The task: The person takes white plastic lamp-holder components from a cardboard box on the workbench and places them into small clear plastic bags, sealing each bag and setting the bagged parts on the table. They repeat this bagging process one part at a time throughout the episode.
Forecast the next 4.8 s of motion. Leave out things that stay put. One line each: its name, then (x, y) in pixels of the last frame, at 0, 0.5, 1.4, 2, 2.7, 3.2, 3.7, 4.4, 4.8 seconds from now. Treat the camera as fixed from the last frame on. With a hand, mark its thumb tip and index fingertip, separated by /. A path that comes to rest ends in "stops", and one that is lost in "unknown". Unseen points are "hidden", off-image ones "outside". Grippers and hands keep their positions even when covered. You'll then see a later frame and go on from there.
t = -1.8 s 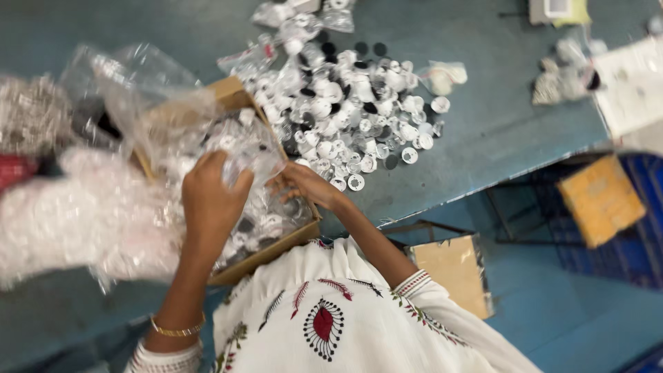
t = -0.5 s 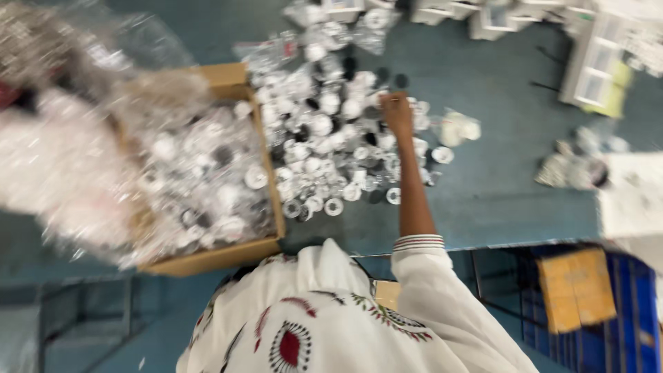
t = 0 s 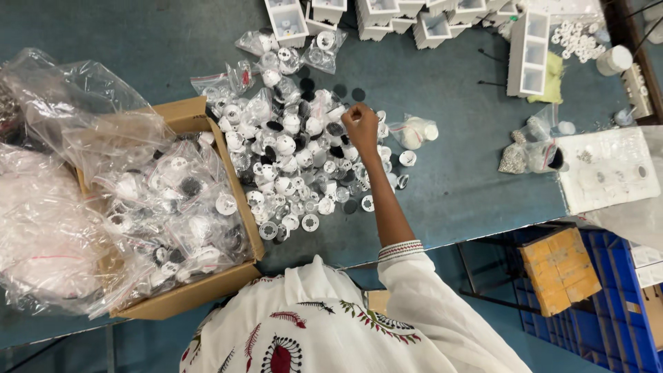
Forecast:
bunch of empty clear plastic bags: hidden hidden (202, 286) hidden hidden (154, 216) (152, 206) (147, 205) (170, 199)
clear zip bag: (337, 114) (329, 116) (341, 119) (278, 164) hidden hidden hidden hidden hidden
right hand: (343, 110)/(348, 110) (334, 111)/(340, 107) (368, 111)/(364, 112) (303, 153)/(294, 151) (593, 242)/(615, 231) outside unknown

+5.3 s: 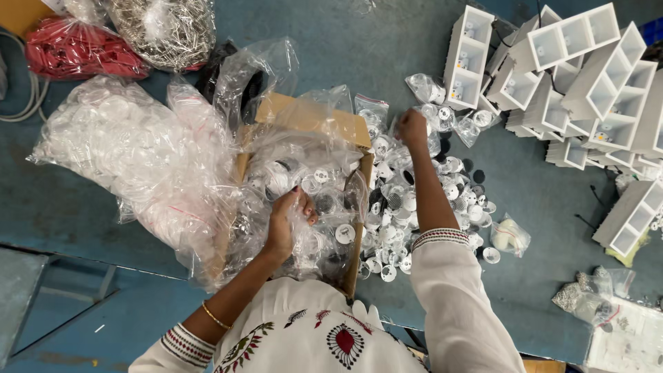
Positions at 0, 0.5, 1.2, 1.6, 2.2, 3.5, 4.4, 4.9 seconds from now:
small zip bag of screws and red bits: (397, 124) (393, 109) (329, 71) stops
bunch of empty clear plastic bags: (300, 223) (319, 240) (313, 230) (341, 231) (290, 247) (291, 286) (339, 309) (421, 316)
clear zip bag of lamp-holder parts: (371, 114) (371, 114) (371, 114) (371, 114) (391, 102) (397, 127) stops
clear zip bag of lamp-holder parts: hidden hidden hidden hidden hidden (320, 285) (361, 292) (428, 274)
left hand: (295, 193)/(299, 207) (332, 223)/(331, 221) (323, 220)/(329, 215) (358, 221)/(364, 216) (303, 233)/(311, 229) (315, 271)/(317, 267) (357, 287)/(360, 290) (446, 303)/(428, 301)
right hand: (396, 111)/(397, 108) (405, 108)/(403, 101) (366, 104)/(371, 111) (399, 109)/(400, 113) (397, 107)/(392, 118) (330, 287)/(336, 281) (373, 290)/(365, 294) (430, 271)/(416, 257)

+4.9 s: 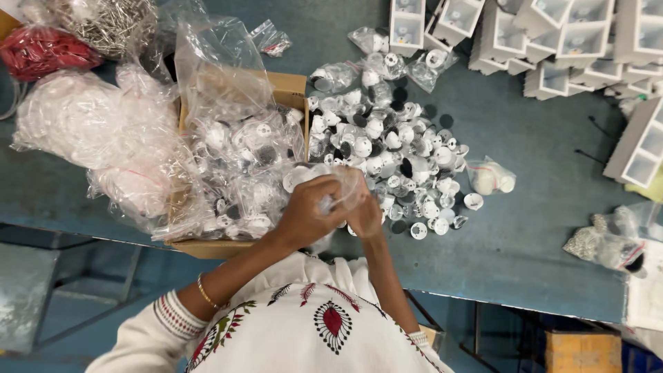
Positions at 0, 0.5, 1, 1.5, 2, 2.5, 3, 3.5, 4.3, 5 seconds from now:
bunch of empty clear plastic bags: (323, 218) (306, 175) (294, 184) (294, 189) (304, 187) (308, 184) (317, 202) (296, 173) (300, 200) (283, 223)
clear zip bag of lamp-holder parts: (334, 77) (334, 77) (334, 77) (334, 77) (334, 77) (334, 77) (334, 77) (334, 77) (323, 175) (307, 183)
clear zip bag of lamp-holder parts: (347, 189) (379, 152) (396, 159) (399, 160) (423, 165) (424, 172) (391, 170) hidden hidden hidden
left hand: (349, 203)/(329, 202) (325, 157)/(321, 163) (309, 159)/(307, 166) (310, 161)/(307, 170) (321, 162)/(318, 169) (325, 157)/(322, 161) (347, 172)/(347, 156) (303, 160)/(302, 152) (323, 186)/(315, 164) (294, 220)/(298, 202)
right hand: (363, 195)/(349, 185) (412, 163)/(397, 157) (417, 157)/(406, 162) (422, 157)/(417, 161) (449, 163)/(446, 165) (455, 175)/(450, 177) (433, 174)/(424, 171) (362, 69)/(361, 69) (329, 158)/(324, 165) (320, 189)/(313, 197)

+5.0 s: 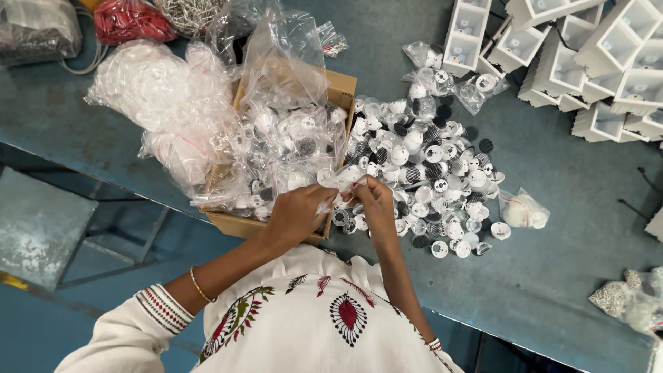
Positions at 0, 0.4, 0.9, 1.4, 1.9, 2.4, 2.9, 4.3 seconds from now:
bunch of empty clear plastic bags: (317, 210) (313, 221) (323, 223) (328, 210) (373, 192) (393, 165) (399, 169) (401, 160)
clear zip bag of lamp-holder parts: (340, 180) (341, 199) (350, 205) (359, 202) (400, 200) (437, 162) (431, 157) (433, 141)
left hand: (327, 210)/(335, 194) (338, 202)/(340, 201) (352, 212)/(350, 212) (353, 190)/(351, 191) (410, 170)/(402, 172) (442, 151)/(434, 140) (442, 156)/(434, 151) (438, 142)/(433, 136)
right hand: (357, 185)/(348, 191) (353, 194)/(350, 199) (362, 201)/(356, 210) (381, 212)/(379, 218) (426, 186)/(404, 176) (465, 165)/(454, 162) (432, 162)/(441, 170) (464, 122)/(453, 126)

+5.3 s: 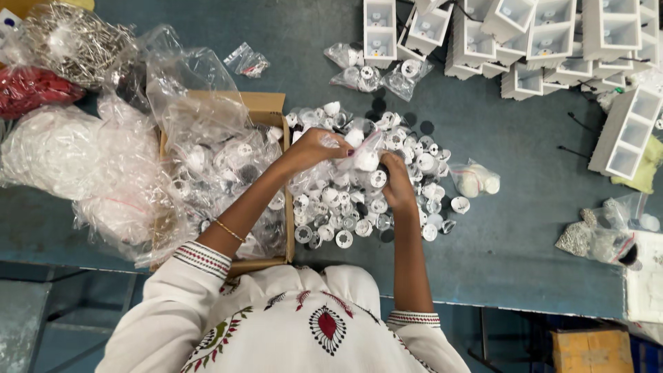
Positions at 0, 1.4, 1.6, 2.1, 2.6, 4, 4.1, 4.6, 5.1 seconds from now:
bunch of empty clear plastic bags: (314, 174) (313, 204) (324, 209) (340, 190) (325, 193) (323, 197) (326, 201) (294, 184) (271, 181)
clear zip bag of lamp-holder parts: (365, 151) (342, 186) (365, 194) (406, 180) (410, 174) (431, 157) (410, 164) (324, 156) hidden
left hand: (349, 152)/(349, 149) (338, 179)/(329, 173) (365, 184)/(349, 178) (374, 162)/(366, 163) (357, 170)/(345, 167) (353, 174)/(349, 169) (355, 173)/(354, 167) (300, 161)/(300, 157) (264, 165)/(274, 159)
right hand: (379, 151)/(371, 149) (366, 206)/(367, 217) (386, 192)/(374, 191) (438, 185)/(421, 176) (432, 170)/(431, 173) (474, 165)/(469, 167) (455, 165)/(452, 166) (350, 108)/(350, 103) (323, 108)/(331, 85)

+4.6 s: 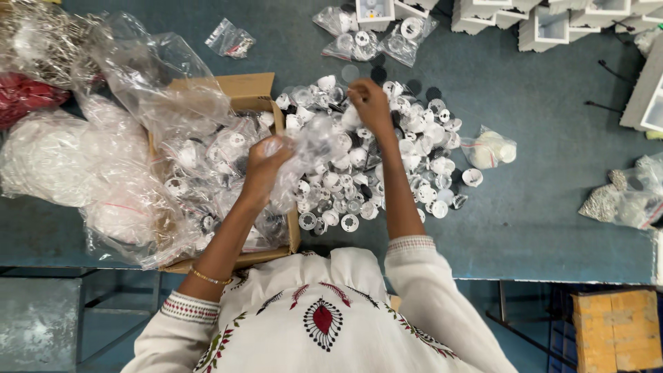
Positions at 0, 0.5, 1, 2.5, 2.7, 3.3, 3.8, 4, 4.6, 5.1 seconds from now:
bunch of empty clear plastic bags: (288, 176) (261, 177) (300, 194) (294, 223) (286, 227) (278, 228) (284, 234) (285, 234) (285, 239) (278, 249)
clear zip bag of lamp-holder parts: hidden (319, 77) (344, 141) (318, 191) (317, 194) (310, 203) (309, 212) (312, 209) (319, 209) (317, 215)
left hand: (291, 151)/(292, 147) (252, 161)/(262, 153) (325, 169)/(326, 146) (315, 197)/(314, 197) (312, 202)/(314, 199) (300, 198)/(304, 196) (308, 204)/(305, 201) (307, 204)/(305, 200) (313, 211)/(311, 208) (304, 209)/(311, 212)
right hand: (342, 87)/(341, 81) (313, 88)/(318, 61) (344, 157)/(357, 145) (324, 196)/(322, 198) (324, 199)/(324, 197) (323, 200)/(317, 194) (316, 199)/(316, 200) (321, 197)/(317, 203) (327, 202)/(323, 208) (334, 204)/(327, 207)

